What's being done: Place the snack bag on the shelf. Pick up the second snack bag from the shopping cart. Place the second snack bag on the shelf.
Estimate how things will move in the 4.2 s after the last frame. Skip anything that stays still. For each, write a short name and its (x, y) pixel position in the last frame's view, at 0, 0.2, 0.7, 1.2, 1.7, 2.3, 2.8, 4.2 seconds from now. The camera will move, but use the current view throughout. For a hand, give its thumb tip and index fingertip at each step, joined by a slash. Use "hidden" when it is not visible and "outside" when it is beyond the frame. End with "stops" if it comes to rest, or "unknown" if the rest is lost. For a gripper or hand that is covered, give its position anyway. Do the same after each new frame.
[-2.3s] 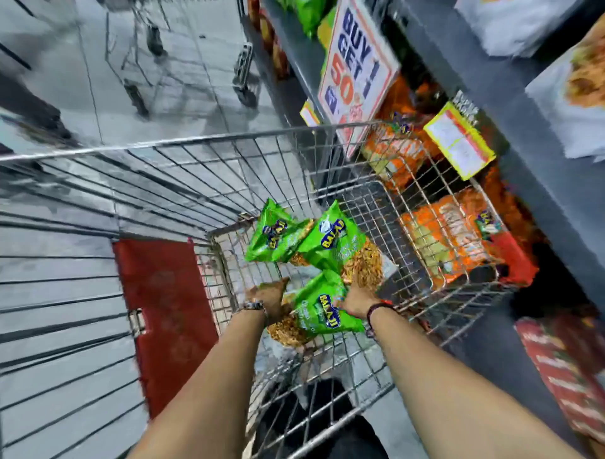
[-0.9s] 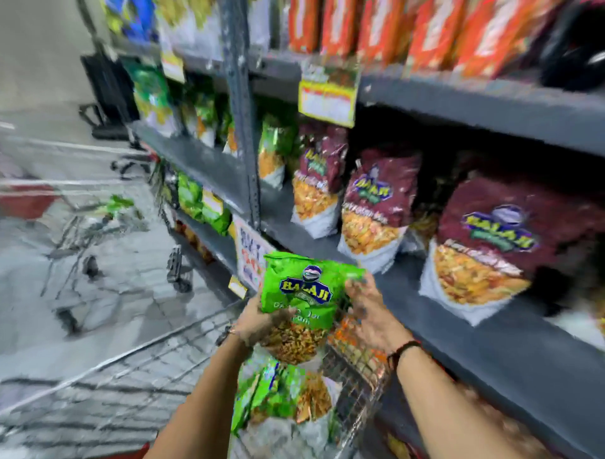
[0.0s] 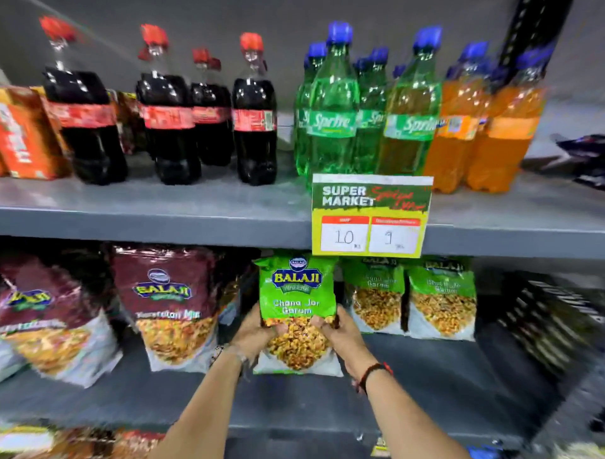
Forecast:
green Balaji snack bag: (297, 317) (289, 308) (280, 309) (278, 320) stops
green Balaji snack bag: outside outside outside outside outside outside outside (367, 317)
left hand: (281, 335)/(277, 305) (273, 319)/(268, 296) (249, 341)/(238, 316) outside outside outside outside (349, 315)/(340, 307)
right hand: (311, 322)/(317, 307) (301, 312)/(305, 298) (302, 326)/(316, 314) outside outside outside outside (375, 315)/(384, 309)

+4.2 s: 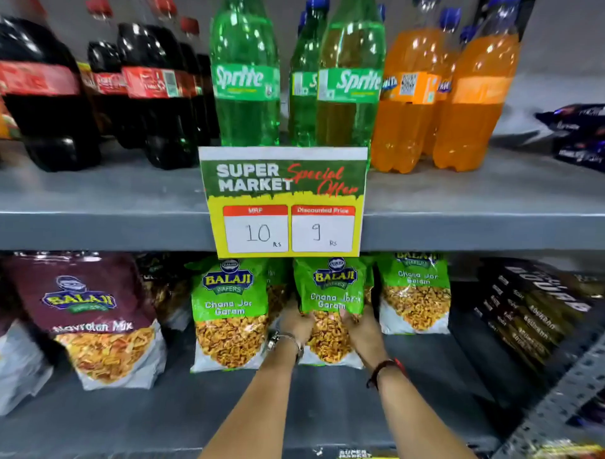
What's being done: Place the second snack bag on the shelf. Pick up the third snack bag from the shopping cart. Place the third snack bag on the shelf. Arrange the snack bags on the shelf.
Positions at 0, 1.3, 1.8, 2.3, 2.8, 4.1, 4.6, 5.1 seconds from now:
green Balaji snack bag: hidden outside outside outside outside (418, 307) (417, 304) (421, 301)
left hand: (311, 309)/(303, 301) outside outside outside outside (409, 307)/(378, 292) (439, 334)/(390, 308) (409, 334)/(385, 310)
right hand: (340, 309)/(350, 301) outside outside outside outside (436, 319)/(447, 308) (430, 326)/(441, 317) (446, 318)/(468, 311)

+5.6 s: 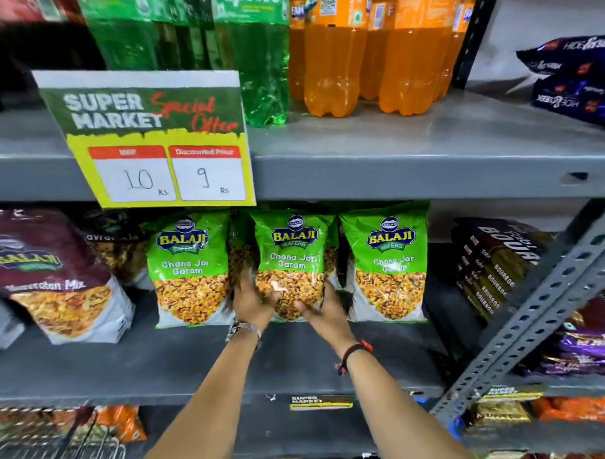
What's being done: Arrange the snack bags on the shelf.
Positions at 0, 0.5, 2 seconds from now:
green Balaji snack bag: (191, 270) (191, 270) (220, 266)
green Balaji snack bag: (291, 265) (307, 263) (303, 267)
left hand: (279, 294)/(248, 269) (298, 301)/(279, 274) (203, 286)/(192, 266)
right hand: (293, 302)/(315, 277) (318, 299)/(338, 271) (226, 296)/(247, 271)

